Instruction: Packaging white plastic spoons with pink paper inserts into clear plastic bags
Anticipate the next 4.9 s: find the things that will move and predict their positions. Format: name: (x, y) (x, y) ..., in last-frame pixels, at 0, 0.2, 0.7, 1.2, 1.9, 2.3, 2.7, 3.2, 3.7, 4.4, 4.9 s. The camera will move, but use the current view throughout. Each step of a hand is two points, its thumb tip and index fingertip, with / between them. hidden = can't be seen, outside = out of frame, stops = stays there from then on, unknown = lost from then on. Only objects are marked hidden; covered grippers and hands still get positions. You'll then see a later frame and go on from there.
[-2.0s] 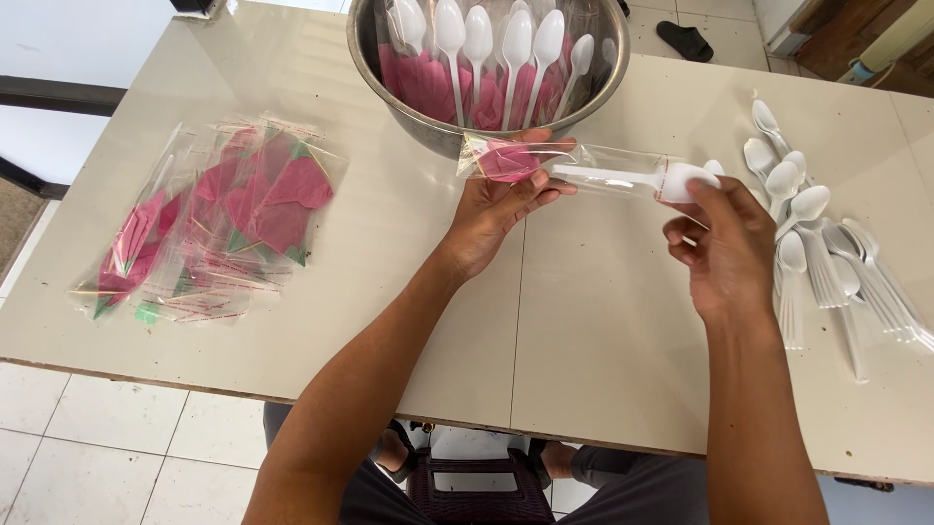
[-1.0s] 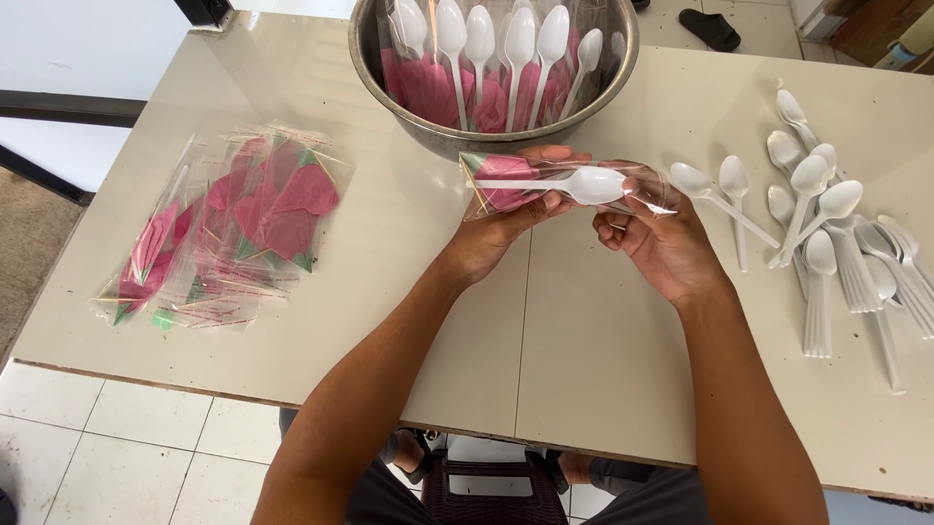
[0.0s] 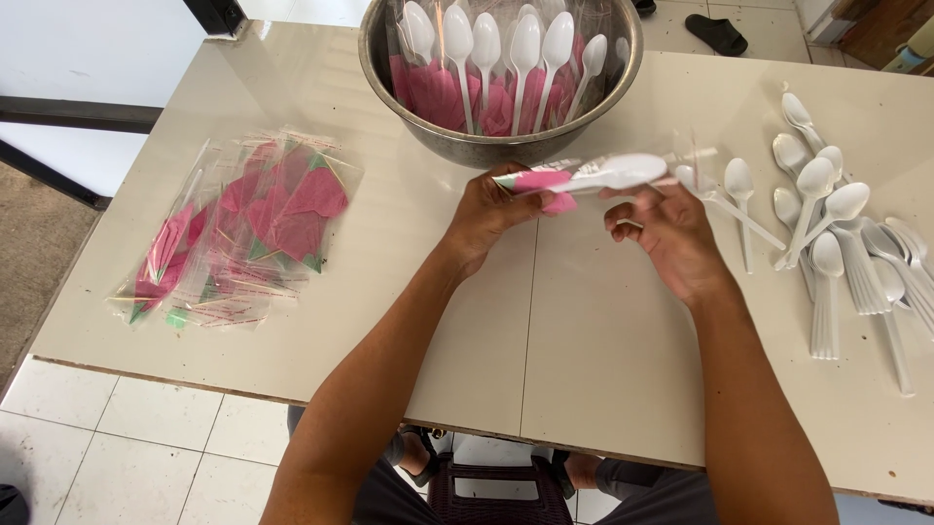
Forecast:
clear bag with pink insert: (598, 175) (625, 190) (502, 39) (474, 66) hidden hidden hidden hidden hidden hidden hidden
white plastic spoon: (595, 178) (625, 194) (501, 23) (472, 71) hidden hidden hidden hidden hidden hidden hidden
clear bag with pink insert: (311, 200) (311, 200) (311, 200) (311, 200) (311, 200) (311, 200) (311, 200) (318, 195) (548, 249) (567, 188) (535, 221)
left hand: (558, 198)/(547, 181) (567, 225)/(569, 212) (487, 63)/(470, 64) (428, 81)/(412, 100) (410, 103)/(415, 97) (427, 68)/(468, 51) (315, 203)/(286, 202) (315, 209)/(304, 198) (518, 252)/(529, 244) (535, 167)/(530, 139) (533, 181)/(527, 173)
right hand: (639, 199)/(629, 186) (630, 189)/(630, 188) (675, 168)/(615, 181) (658, 176)/(615, 187) (640, 186)/(612, 190) (637, 190)/(610, 190) (626, 195)/(609, 189) (621, 202)/(605, 194) (551, 262)/(545, 246) (567, 227)/(570, 211) (550, 236)/(544, 232)

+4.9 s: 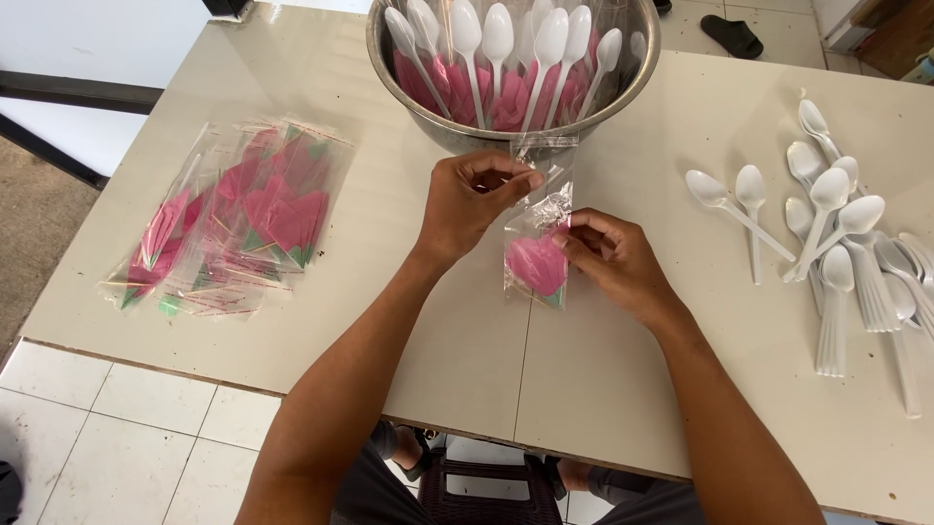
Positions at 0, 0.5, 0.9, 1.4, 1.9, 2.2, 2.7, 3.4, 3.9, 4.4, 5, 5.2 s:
clear bag with pink insert: (539, 222) (537, 255) (535, 252) (573, 205) (611, 149) (562, 172) (545, 171) (541, 166) stops
white plastic spoon: (737, 213) (737, 213) (737, 213) (737, 213) (737, 213) (737, 213) (737, 213) (732, 199) (700, 193) (718, 208) (701, 179) (670, 174)
left hand: (539, 180)/(533, 172) (556, 215)/(554, 202) (545, 244)/(554, 219) (513, 216)/(525, 200) (504, 150)/(490, 163) (543, 179)/(549, 154) (518, 149)/(528, 136) (512, 150)/(523, 140) stops
right hand: (554, 239)/(548, 234) (563, 219)/(560, 193) (586, 205)/(583, 202) (623, 196)/(620, 187) (661, 187)/(642, 174) (597, 232)/(586, 206) (628, 208)/(603, 225) (723, 199)/(730, 196) (699, 176)/(716, 157) (735, 169)/(732, 187) (740, 173)/(772, 170) (713, 171)/(736, 179)

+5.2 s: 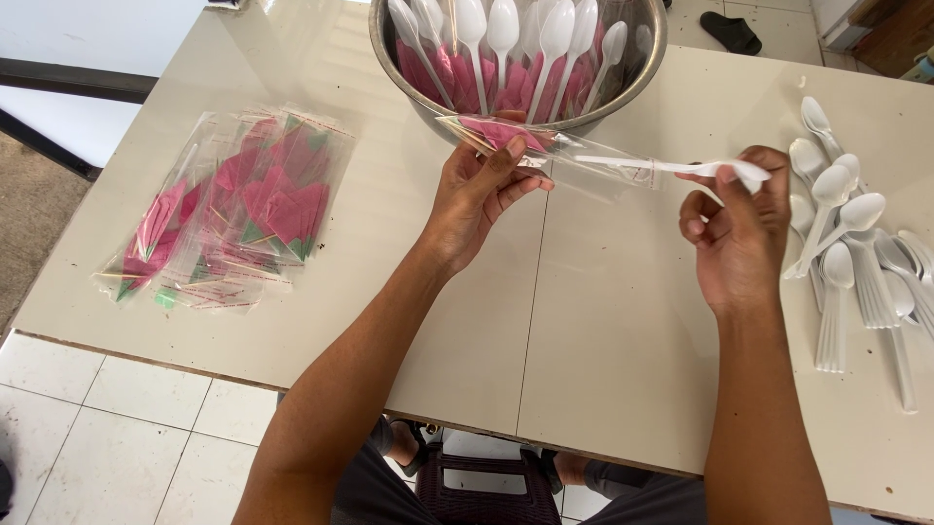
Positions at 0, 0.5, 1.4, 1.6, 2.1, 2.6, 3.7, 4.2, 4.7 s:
clear bag with pink insert: (552, 155) (561, 162) (579, 183) (584, 181) (613, 164) (615, 181) (494, 59) stops
white plastic spoon: (679, 168) (605, 185) (569, 178) (569, 181) (598, 176) (606, 201) (496, 54) stops
clear bag with pink insert: hidden hidden hidden (300, 199) (300, 199) (300, 199) (300, 199) (290, 204) (375, 240)
white plastic spoon: (756, 217) (756, 217) (756, 217) (756, 217) (756, 217) (756, 217) (756, 217) (755, 208) (716, 198)
left hand: (520, 141)/(528, 127) (523, 141)/(528, 120) (560, 175)/(563, 147) (563, 190)/(563, 166) (540, 170)/(540, 165) (578, 234)/(587, 208) (373, 30)/(379, 34) (316, 198)/(281, 189) (383, 223)/(401, 165)
right hand: (722, 165)/(744, 174) (652, 204)/(666, 185) (635, 202)/(648, 172) (646, 194)/(648, 178) (680, 187)/(687, 150) (645, 196)/(642, 182) (665, 195)/(659, 201) (734, 220)/(748, 200) (710, 209)/(760, 133)

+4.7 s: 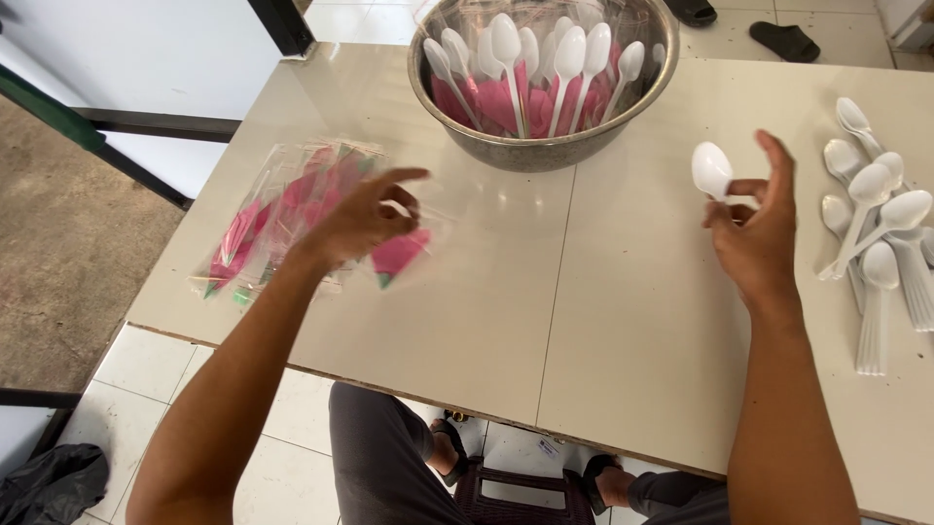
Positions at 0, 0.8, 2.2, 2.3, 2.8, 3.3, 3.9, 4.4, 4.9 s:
clear bag with pink insert: (404, 241) (558, 262) (543, 252) (543, 252) (536, 249) (533, 242) (550, 260) stops
white plastic spoon: (721, 197) (684, 226) (681, 193) (676, 196) (669, 193) (664, 193) (714, 173) (689, 190) (628, 215)
left hand: (413, 228)/(429, 179) (571, 230)/(579, 159) (580, 229)/(576, 226) (576, 223)/(579, 227) (577, 207)/(567, 211) (572, 239)/(578, 242) (575, 224)/(570, 235) (579, 234)/(572, 235) (574, 235)/(581, 226)
right hand: (717, 208)/(760, 133) (683, 203)/(681, 189) (717, 172)/(726, 183) (714, 174)/(723, 184) (703, 174)/(712, 185) (694, 177)/(705, 181) (744, 163)/(749, 180) (722, 170)/(736, 176) (655, 193)/(671, 172)

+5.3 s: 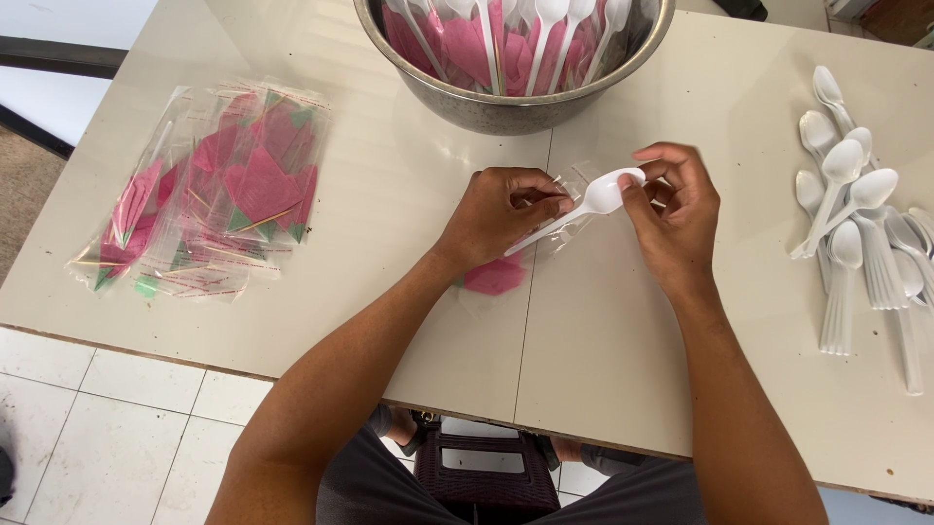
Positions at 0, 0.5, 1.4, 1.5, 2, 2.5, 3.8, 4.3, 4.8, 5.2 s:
clear bag with pink insert: (528, 238) (523, 229) (549, 227) (555, 211) (524, 1) (556, 52) stops
white plastic spoon: (578, 210) (552, 212) (560, 233) (565, 222) outside (566, 48) stops
clear bag with pink insert: hidden hidden hidden hidden hidden hidden (524, 239) (534, 244) (589, 206) (550, 221)
clear bag with pink insert: hidden hidden hidden hidden hidden hidden (575, 237) (563, 264) stops
white plastic spoon: (830, 191) (830, 191) (830, 191) (830, 191) (830, 191) (830, 191) (830, 191) (830, 191) (834, 183) (767, 135)
left hand: (561, 206)/(570, 198) (556, 193)/(561, 188) (546, 223)/(560, 204) (552, 208)/(567, 190) outside (311, 88)/(285, 85) (548, 227)/(563, 201) (526, 216)/(530, 176) (602, 178)/(602, 203) (559, 174)/(571, 174)
right hand: (629, 176)/(642, 156) (606, 183)/(610, 168) (602, 192)/(611, 154) (633, 176)/(651, 133) (661, 165)/(658, 143) (650, 177)/(651, 147) (619, 196)/(614, 174) (679, 175)/(695, 164) (836, 210)/(841, 205) (742, 155)/(803, 114)

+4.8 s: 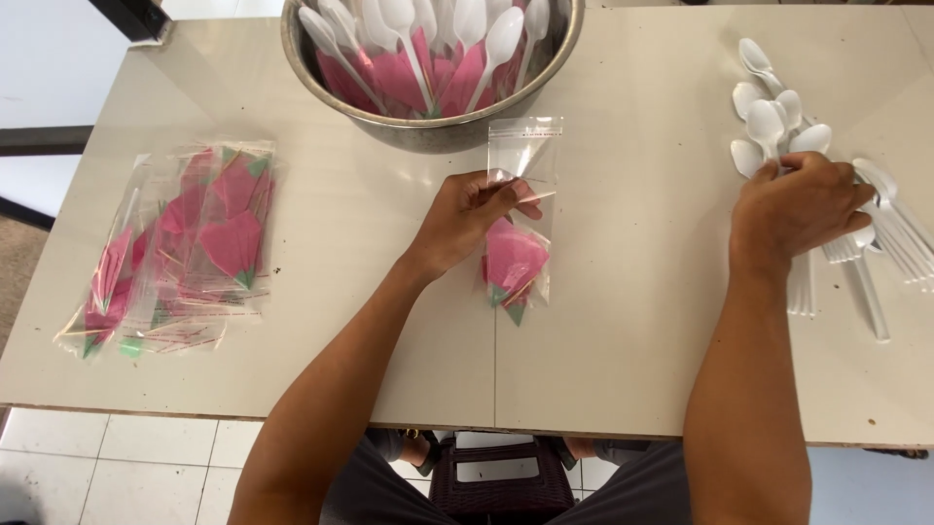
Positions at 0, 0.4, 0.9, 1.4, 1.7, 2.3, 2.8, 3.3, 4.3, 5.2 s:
clear bag with pink insert: (520, 211) (489, 231) (482, 234) (475, 242) (477, 250) (481, 236) (481, 237) (481, 234) (477, 241) (475, 245)
white plastic spoon: (768, 150) (680, 118) (607, 176) (618, 147) (593, 157) (565, 174) (536, 193) (555, 182) (532, 200) (493, 239)
left hand: (525, 184)/(533, 206) (489, 186)/(500, 184) (498, 196)/(504, 188) (505, 207)/(503, 206) (512, 218)/(511, 212) (507, 204)/(514, 199) (502, 199)/(512, 202) (502, 198)/(512, 202) (506, 201)/(518, 199) (504, 198)/(515, 189)
right hand: (774, 176)/(776, 170) (662, 140)/(706, 94) (610, 144)/(596, 136) (646, 127)/(661, 134) (618, 137)/(633, 141) (599, 155)/(600, 135) (573, 170)/(575, 149) (601, 155)/(600, 144) (575, 158)/(568, 146) (524, 190)/(520, 182)

